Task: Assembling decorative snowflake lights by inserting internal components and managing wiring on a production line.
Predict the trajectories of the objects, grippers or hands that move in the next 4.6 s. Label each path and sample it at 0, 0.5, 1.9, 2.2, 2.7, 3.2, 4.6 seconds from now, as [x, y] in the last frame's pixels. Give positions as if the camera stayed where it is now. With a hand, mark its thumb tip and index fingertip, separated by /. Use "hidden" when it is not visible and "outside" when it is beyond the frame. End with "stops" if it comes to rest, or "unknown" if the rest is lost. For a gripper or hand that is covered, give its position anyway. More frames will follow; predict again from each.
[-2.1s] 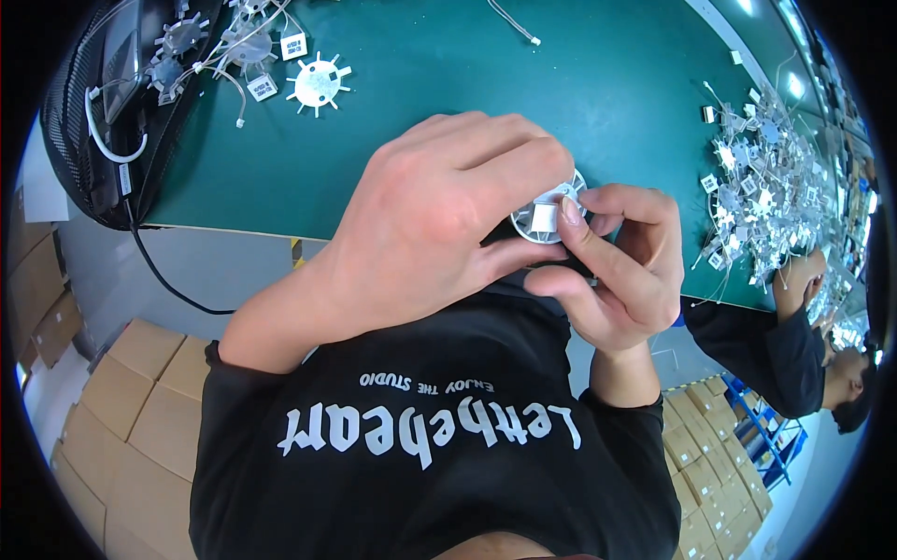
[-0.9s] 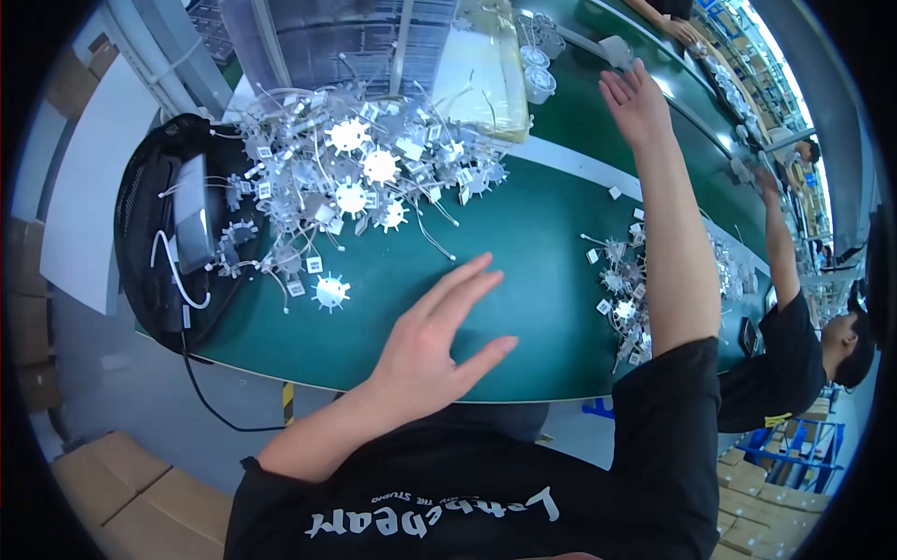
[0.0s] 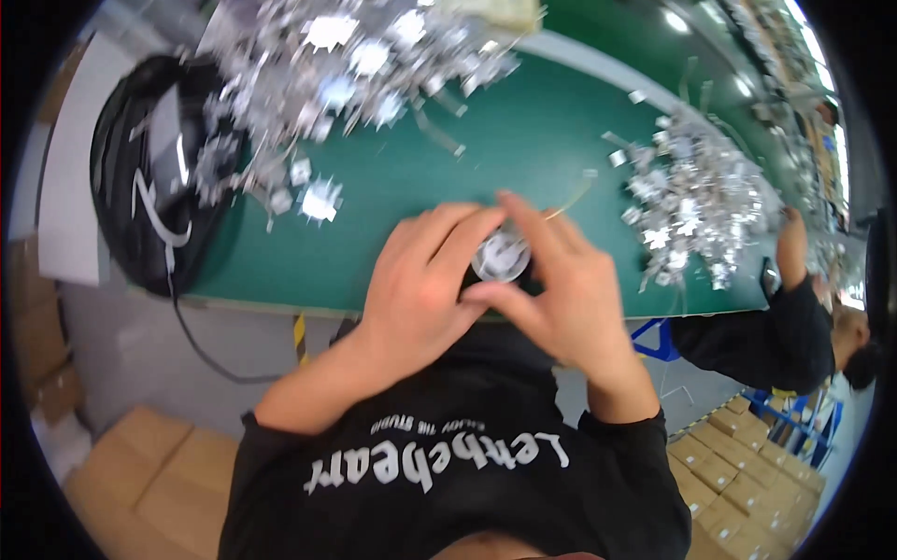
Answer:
white round plastic housing: [500, 255] [489, 256] [487, 276] [487, 276] [483, 257] [482, 257] [703, 50]
snowflake-shaped metal plate with wire: hidden hidden [502, 260] [530, 294] [497, 255] [492, 257] hidden
left hand: [482, 276]/[488, 206] [478, 283]/[501, 226] [496, 264]/[505, 214] [480, 294]/[515, 265] [493, 293]/[483, 229] [492, 284]/[480, 239] [518, 267]/[530, 226]
right hand: [487, 273]/[502, 190] [551, 241]/[551, 239] [603, 262]/[632, 206] [516, 337]/[537, 236] [494, 288]/[511, 242] [528, 266]/[524, 243] [692, 49]/[703, 41]

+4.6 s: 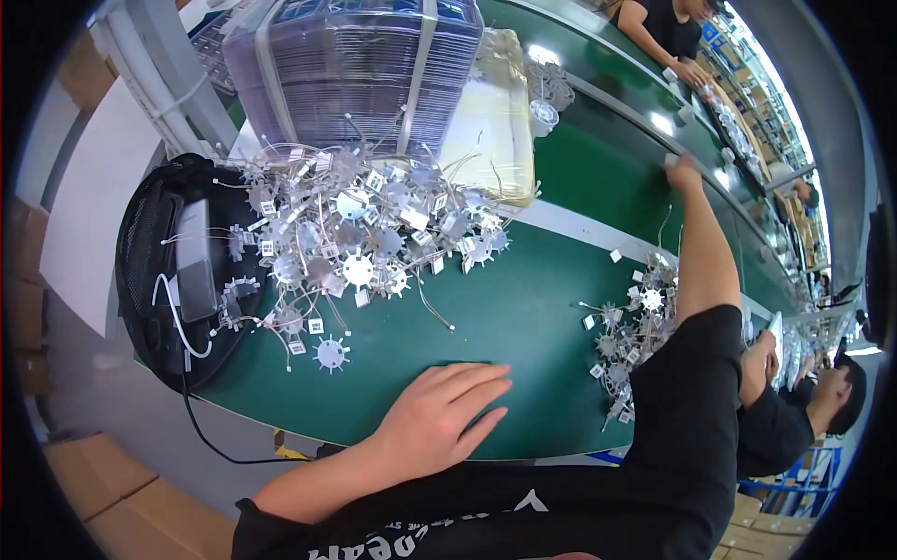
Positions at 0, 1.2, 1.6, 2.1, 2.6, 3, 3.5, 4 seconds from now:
snowflake-shaped metal plate with wire: hidden hidden hidden hidden [489, 383] [461, 365] [486, 429] [489, 406]
left hand: [495, 413]/[506, 381] [473, 440]/[484, 382] [456, 440]/[467, 386] [464, 438]/[468, 385] [460, 433]/[447, 364] [467, 458]/[449, 293] [492, 459]/[491, 371] [472, 434]/[464, 367]
right hand: [663, 165]/[674, 153] [489, 417]/[490, 414] [495, 409]/[494, 408] [362, 309]/[320, 280] [506, 323]/[493, 319] [598, 326]/[549, 312] [554, 439]/[614, 381] [491, 426]/[500, 396]

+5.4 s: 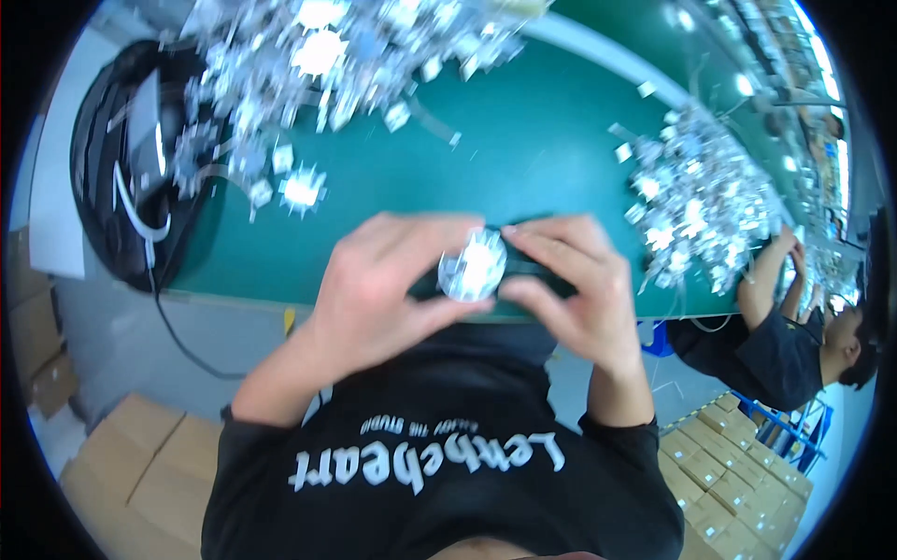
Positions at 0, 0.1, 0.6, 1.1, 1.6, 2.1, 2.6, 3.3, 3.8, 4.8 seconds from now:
white round plastic housing: [472, 263] [486, 298] [560, 13] hidden hidden hidden hidden hidden hidden hidden
snowflake-shaped metal plate with wire: [476, 262] [491, 298] [567, 11] hidden hidden hidden hidden hidden hidden hidden
white round plastic housing: hidden hidden outside outside [548, 130] [480, 265] [478, 266] [494, 270] [444, 275] [444, 275]
snowflake-shaped metal plate with wire: hidden hidden hidden hidden hidden hidden hidden hidden [478, 134] [511, 326]
left hand: [477, 299]/[469, 241] [485, 325]/[489, 274] [482, 228]/[438, 145] [479, 260]/[488, 218] [488, 259]/[463, 156] [478, 293]/[483, 182] [481, 294]/[492, 230] [492, 290]/[491, 264] [416, 341]/[377, 286] [500, 342]/[509, 233]
right hand: [517, 274]/[513, 239] [506, 307]/[493, 262] [594, 14]/[571, 4] outside [544, 147]/[545, 110] [527, 266]/[528, 250] [537, 225]/[535, 220] [295, 209]/[250, 213] [649, 153]/[592, 100] [561, 361]/[605, 300]

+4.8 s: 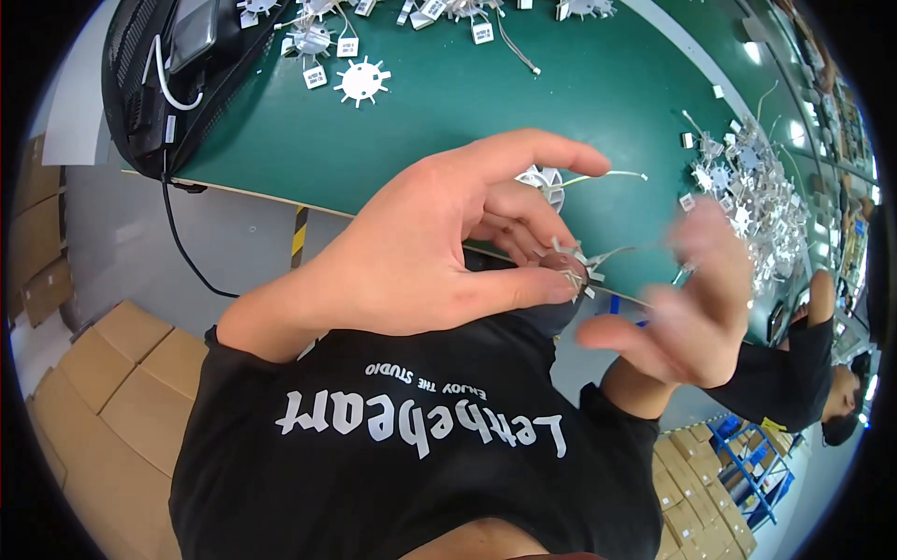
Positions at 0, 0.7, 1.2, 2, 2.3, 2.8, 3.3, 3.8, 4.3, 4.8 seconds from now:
white round plastic housing: [540, 189] [530, 190] [529, 198] [569, 186] [597, 70] outside outside hidden hidden hidden
snowflake-shaped metal plate with wire: [569, 269] [542, 193] [542, 201] [564, 222] [586, 107] hidden hidden hidden hidden hidden
white round plastic housing: hidden hidden hidden hidden hidden hidden hidden outside outside [638, 92]
left hand: [556, 284]/[584, 171] [518, 225]/[528, 154] [518, 234]/[529, 173] [575, 230]/[564, 128] [569, 179]/[556, 90] [551, 212]/[578, 165] [552, 206]/[573, 170] [547, 216]/[567, 177] [548, 200]/[567, 168] [567, 219]/[579, 91]
right hand: [625, 315]/[692, 255] [552, 225]/[562, 184] [546, 234]/[555, 198] [580, 247]/[588, 143] [615, 132]/[600, 40] outside outside unknown

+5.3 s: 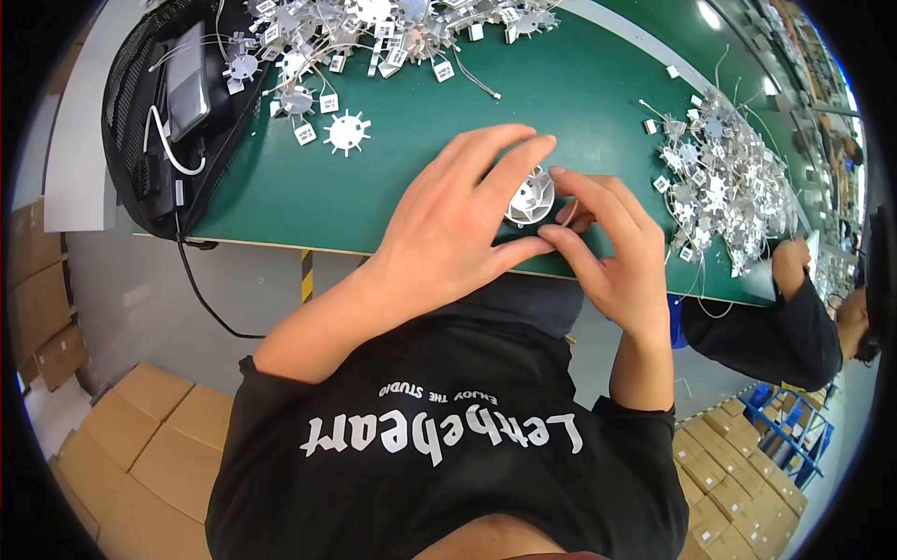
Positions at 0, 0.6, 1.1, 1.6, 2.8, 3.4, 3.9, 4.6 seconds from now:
white round plastic housing: [530, 197] [524, 213] [495, 207] hidden [518, 207] [522, 209] [525, 217] [509, 210]
snowflake-shaped metal plate with wire: hidden hidden [456, 60] [530, 223] [537, 204] [526, 196] [520, 203] [511, 204]
left hand: [526, 217]/[546, 136] [511, 234]/[539, 184] [487, 215]/[447, 124] [494, 170]/[584, 170] [519, 242]/[503, 176] [517, 234]/[505, 177] [510, 233]/[508, 181] [508, 234]/[501, 183]
right hand: [564, 222]/[568, 178] [567, 114]/[533, 70] [576, 14]/outside [608, 179]/[604, 158] [537, 243]/[540, 199] [550, 224]/[538, 184] [531, 241]/[527, 197] [534, 229]/[525, 195]

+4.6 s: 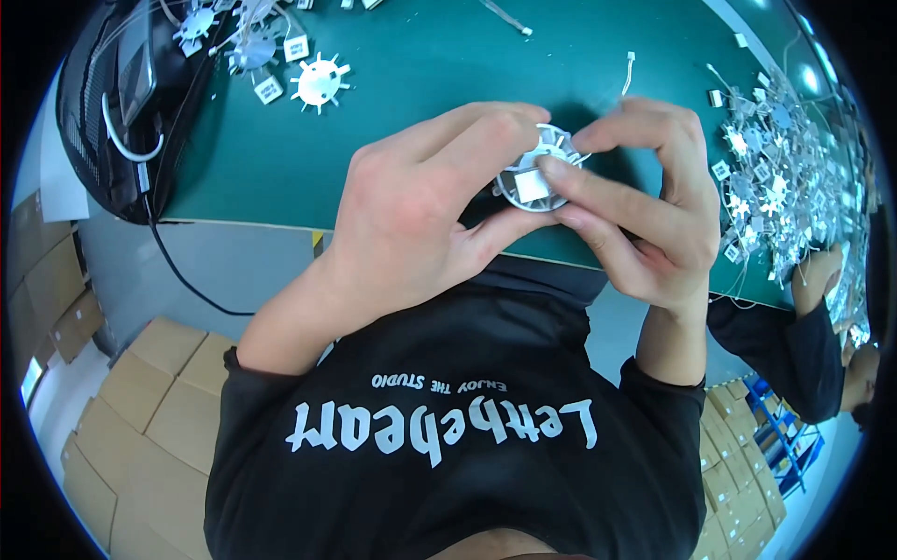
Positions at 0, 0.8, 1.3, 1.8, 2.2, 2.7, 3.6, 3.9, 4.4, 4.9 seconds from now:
white round plastic housing: [537, 168] [536, 132] hidden hidden hidden hidden hidden hidden hidden hidden
snowflake-shaped metal plate with wire: [540, 171] [569, 151] hidden hidden hidden hidden hidden hidden hidden hidden
white round plastic housing: hidden hidden hidden hidden [584, 169] [553, 174] [535, 172] [529, 175] [529, 175] [537, 177]
snowflake-shaped metal plate with wire: hidden hidden hidden hidden hidden hidden hidden [290, 3] [586, 175] [588, 223]
left hand: [533, 205]/[529, 144] [560, 178]/[542, 86] [564, 156]/[574, 97] [568, 171]/[578, 101] [554, 206]/[589, 89] [533, 205]/[595, 119] [543, 192]/[558, 115] [552, 217]/[565, 117] [615, 260]/[607, 78] [582, 279]/[610, 158]
right hand: [568, 204]/[560, 164] [603, 170]/[586, 93] unknown

